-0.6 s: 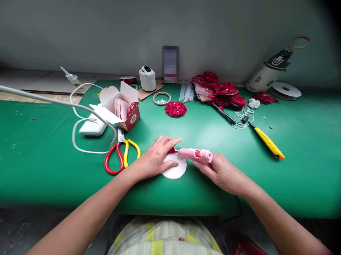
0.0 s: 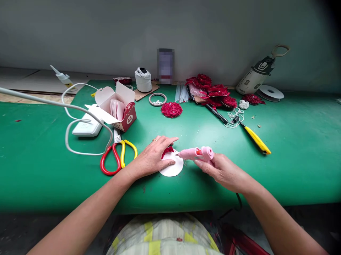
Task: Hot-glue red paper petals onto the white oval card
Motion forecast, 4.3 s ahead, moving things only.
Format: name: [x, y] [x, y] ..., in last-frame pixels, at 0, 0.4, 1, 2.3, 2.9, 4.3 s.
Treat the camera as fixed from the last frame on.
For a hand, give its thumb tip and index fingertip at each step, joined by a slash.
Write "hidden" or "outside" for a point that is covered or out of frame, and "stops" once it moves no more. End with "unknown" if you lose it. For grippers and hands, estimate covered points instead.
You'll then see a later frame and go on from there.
pink hot glue gun: [198, 154] [207, 156] [241, 119] [210, 125] stops
white oval card with red petals: [170, 162] [171, 162] [169, 151] [162, 142] [170, 144] [171, 151]
left hand: [173, 160]/[179, 140] [172, 159]/[177, 141] [168, 146]/[173, 132] [160, 123]/[166, 124] [154, 117]/[162, 117] [166, 126]/[167, 128]
right hand: [196, 162]/[186, 158] [206, 163]/[205, 172] [233, 122]/[229, 130] [222, 136]/[227, 131] [180, 142]/[177, 132] [174, 143]/[175, 139]

